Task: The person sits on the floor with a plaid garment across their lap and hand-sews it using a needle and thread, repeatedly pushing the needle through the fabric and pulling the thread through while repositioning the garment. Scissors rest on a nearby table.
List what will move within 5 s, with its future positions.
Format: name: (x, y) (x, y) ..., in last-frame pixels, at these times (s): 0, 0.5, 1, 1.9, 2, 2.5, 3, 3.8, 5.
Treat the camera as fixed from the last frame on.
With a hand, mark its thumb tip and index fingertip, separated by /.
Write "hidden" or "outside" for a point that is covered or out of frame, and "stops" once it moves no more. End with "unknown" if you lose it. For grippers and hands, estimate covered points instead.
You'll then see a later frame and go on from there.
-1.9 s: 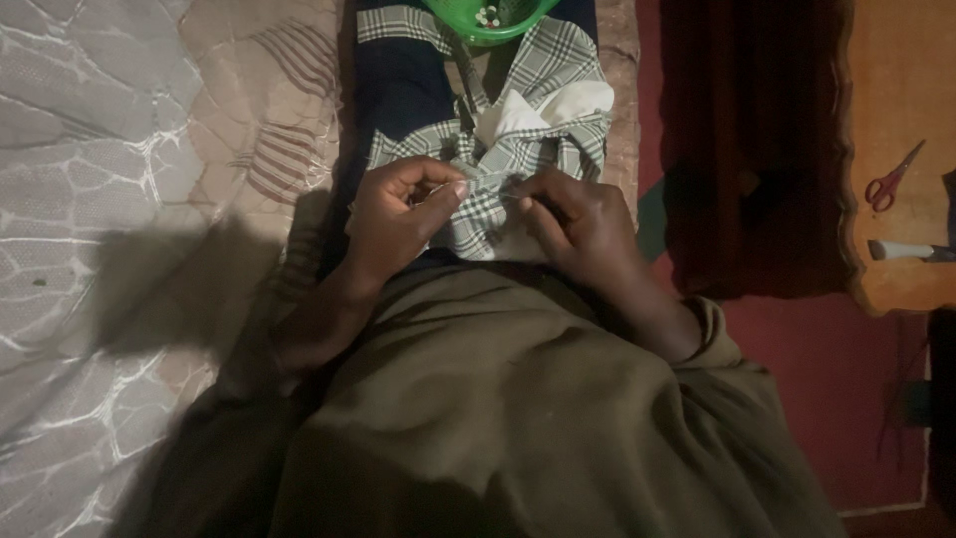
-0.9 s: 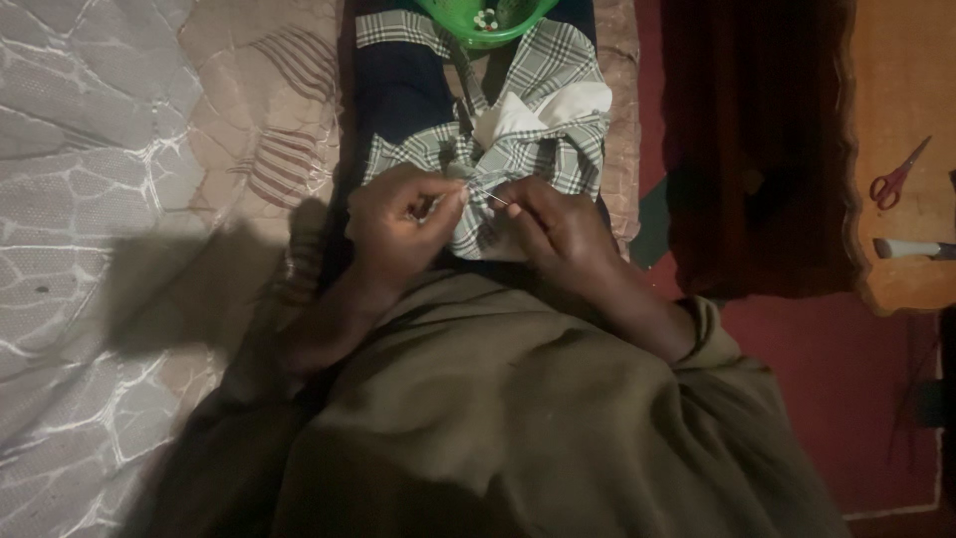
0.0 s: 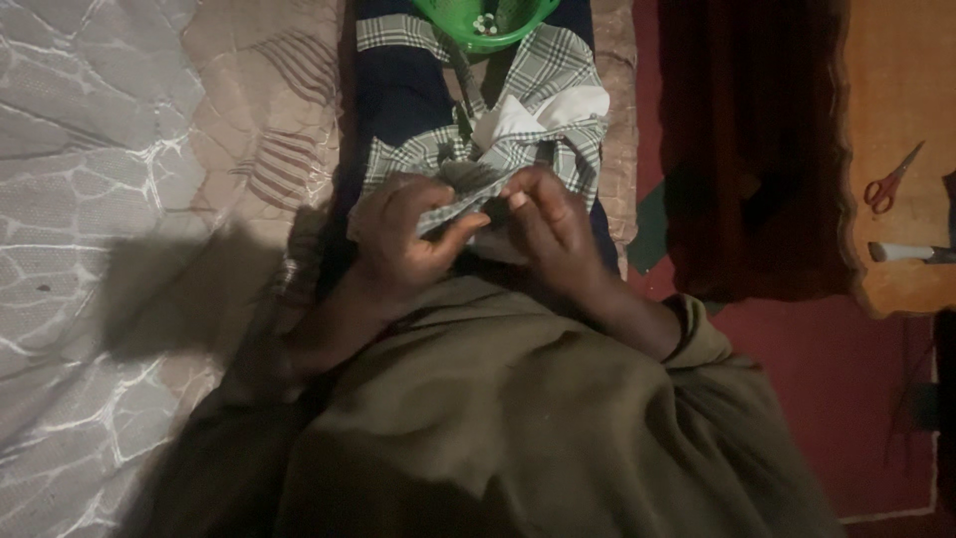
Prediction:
sewing needle with thread: (502, 197) hidden hidden hidden hidden hidden hidden hidden (513, 178)
left hand: (483, 213)/(449, 196) (460, 190)/(446, 195) (469, 207)/(463, 200) (491, 236)/(482, 210) (492, 251)/(481, 233) (486, 263)/(477, 224) (444, 257)/(428, 214) (498, 226)/(495, 182) (495, 190)/(488, 173)
right hand: (516, 198)/(508, 199) (534, 185)/(524, 186) (535, 175)/(526, 172) (535, 169)/(525, 169) (541, 166)/(530, 161) (542, 162)/(539, 162) (545, 161)/(540, 162) (548, 158)/(542, 159) (525, 180)/(517, 177)

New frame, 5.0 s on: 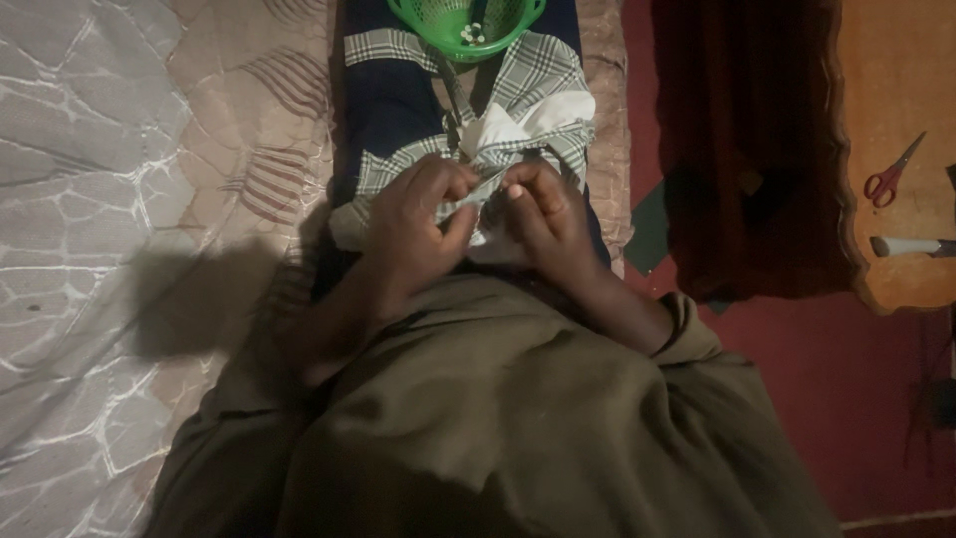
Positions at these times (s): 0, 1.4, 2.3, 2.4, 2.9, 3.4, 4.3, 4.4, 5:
plaid garment: (491, 160) (479, 157) (472, 161) (472, 160) (485, 168) stops
sewing needle with thread: (499, 185) (489, 210) (485, 208) (482, 209) hidden hidden (509, 193) (540, 158) (499, 197)
left hand: (479, 198)/(471, 182) (478, 226)/(481, 211) (473, 220)/(471, 208) (475, 223)/(472, 211) (465, 211)/(461, 201) (458, 215)/(462, 216) (463, 223)/(460, 226) (463, 221)/(458, 223) (456, 217)/(454, 217)
right hand: (510, 187)/(503, 184) (490, 200)/(488, 193) (487, 190)/(489, 195) (485, 197)/(490, 200) (657, 95)/(639, 98) (677, 105)/(656, 101) (520, 183)/(516, 183) (562, 160)/(559, 162) (758, 81)/(757, 58)

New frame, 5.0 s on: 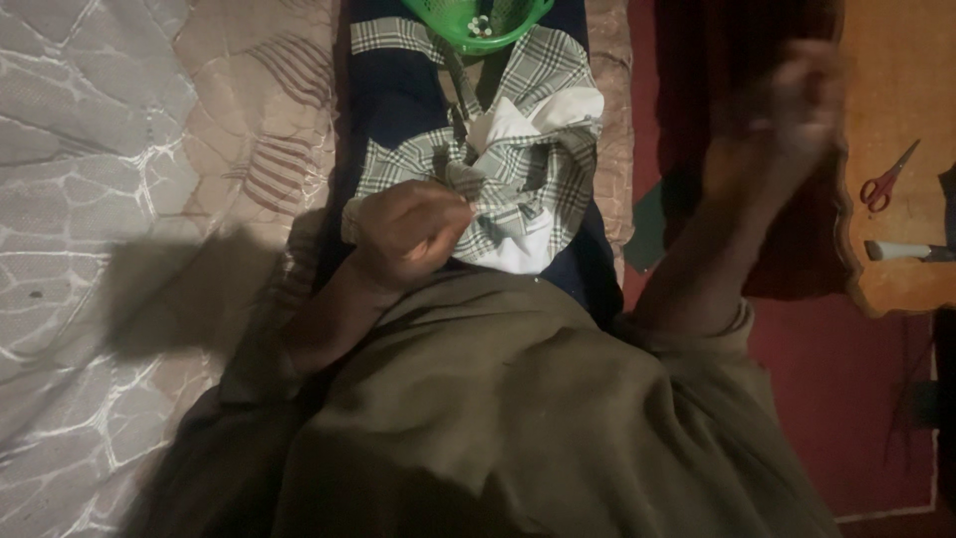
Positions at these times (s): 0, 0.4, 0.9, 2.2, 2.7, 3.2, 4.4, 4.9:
sewing needle with thread: (510, 191) (487, 211) (553, 145) hidden hidden hidden hidden hidden
left hand: (466, 210)/(465, 210) (470, 213)/(468, 217) (464, 213)/(467, 214) (470, 238)/(465, 213) (492, 233)/(488, 182) (485, 223)/(469, 195) (462, 180)/(469, 183) (456, 181)/(461, 177)
right hand: (771, 81)/(771, 58) (495, 213)/(487, 195) (566, 147)/(567, 150) (541, 165)/(544, 168) (548, 180)/(552, 179) (546, 186)/(548, 190) (941, 76)/(934, 54) (949, 108)/(934, 84)

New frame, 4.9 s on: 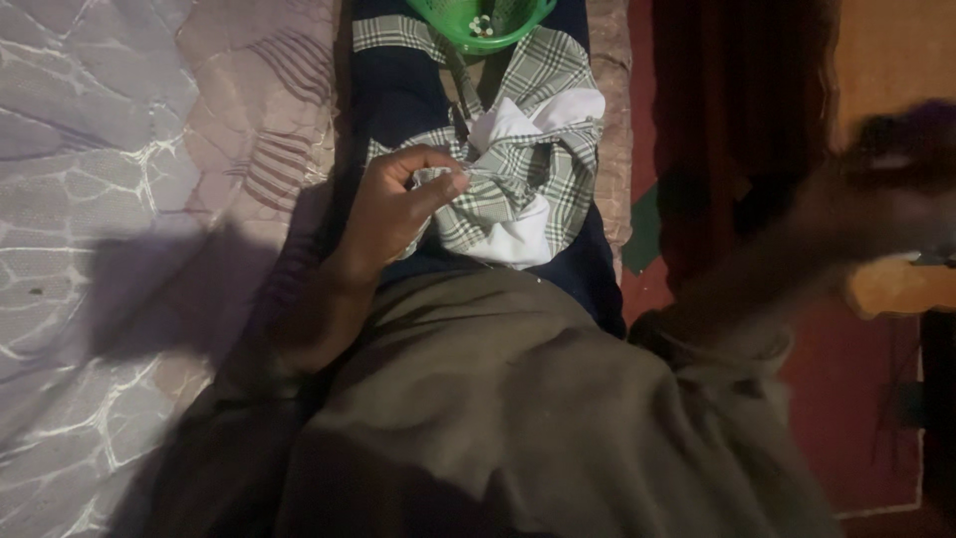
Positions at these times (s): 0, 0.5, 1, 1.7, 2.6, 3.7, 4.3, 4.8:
sewing needle with thread: hidden (514, 203) (549, 157) (537, 179) (516, 195) (487, 205) (486, 189) (483, 190)
left hand: (460, 179)/(465, 175) (465, 209)/(470, 203) (474, 213)/(464, 197) (467, 208)/(468, 203) (470, 218)/(472, 217) (475, 214)/(470, 210) (465, 195)/(467, 193) (453, 175)/(451, 177)
right hand: (945, 114)/(931, 90) (526, 203)/(519, 199) (562, 155)/(559, 159) (548, 172)/(542, 169) (527, 185)/(523, 189) (500, 204)/(494, 212) (497, 186)/(489, 185) (491, 198)/(506, 159)

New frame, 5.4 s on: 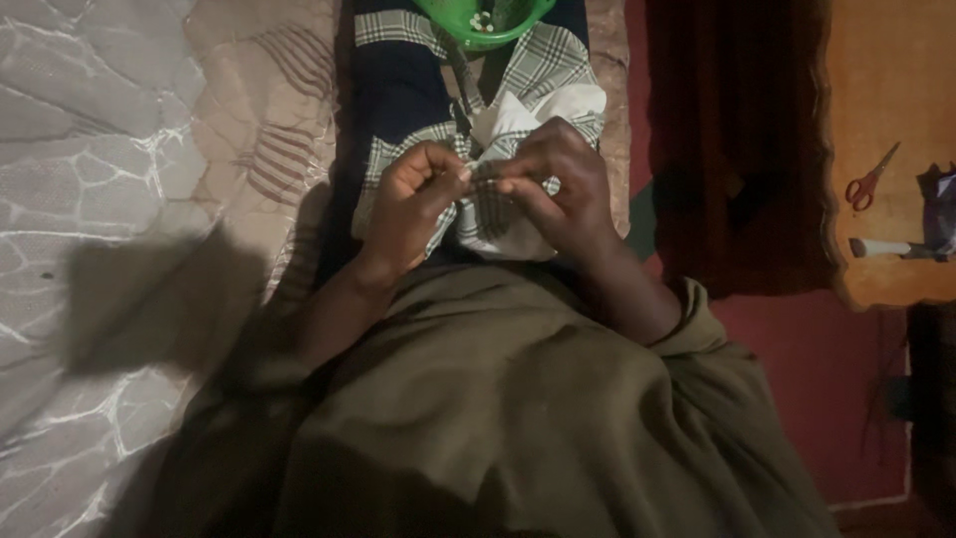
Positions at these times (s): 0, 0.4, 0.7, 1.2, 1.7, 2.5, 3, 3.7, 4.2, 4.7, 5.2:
sewing needle with thread: (487, 182) (488, 181) hidden hidden hidden (552, 154) hidden hidden (506, 185) stops
left hand: (465, 177)/(463, 177) (481, 184)/(487, 182) (468, 176)/(471, 184) stops
right hand: (497, 189)/(508, 176) (497, 183)/(505, 177) (586, 132)/(584, 137) (517, 192)/(516, 162) (640, 125)/(633, 124) (567, 156)/(566, 154) (824, 142)/(823, 137) (825, 170)/(810, 129) (548, 201)/(521, 171) (556, 197)/(526, 175) (541, 198)/(520, 177)

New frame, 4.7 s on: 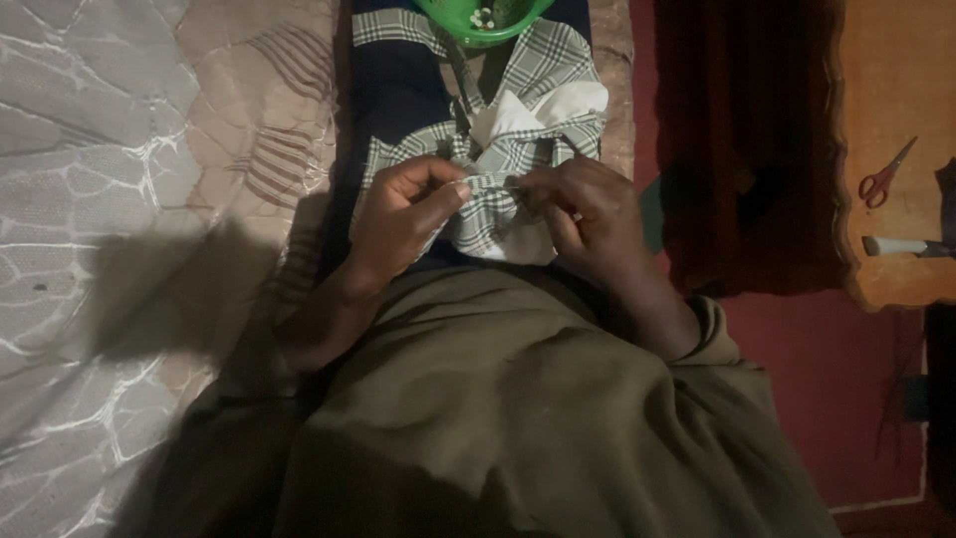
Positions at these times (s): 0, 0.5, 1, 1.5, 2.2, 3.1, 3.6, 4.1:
plaid garment: (499, 152) (498, 154) (499, 154) (497, 154) (499, 155) (498, 155) (479, 153) (476, 152)
sewing needle with thread: (503, 187) (501, 189) (483, 194) (477, 192) (497, 192) (487, 206) (491, 201) (483, 187)
left hand: (461, 191)/(465, 191) (465, 193)/(469, 189) (464, 191)/(458, 194) (464, 198)/(461, 193) (463, 186)/(459, 175) (475, 207)/(474, 204) (481, 212)/(475, 211) (485, 208)/(477, 198)
right hand: (552, 200)/(521, 178) (537, 201)/(514, 180) (515, 209)/(500, 187) (506, 211)/(490, 189) (521, 194)/(510, 187) (486, 216)/(500, 238) (495, 195)/(489, 179) (486, 177)/(498, 185)

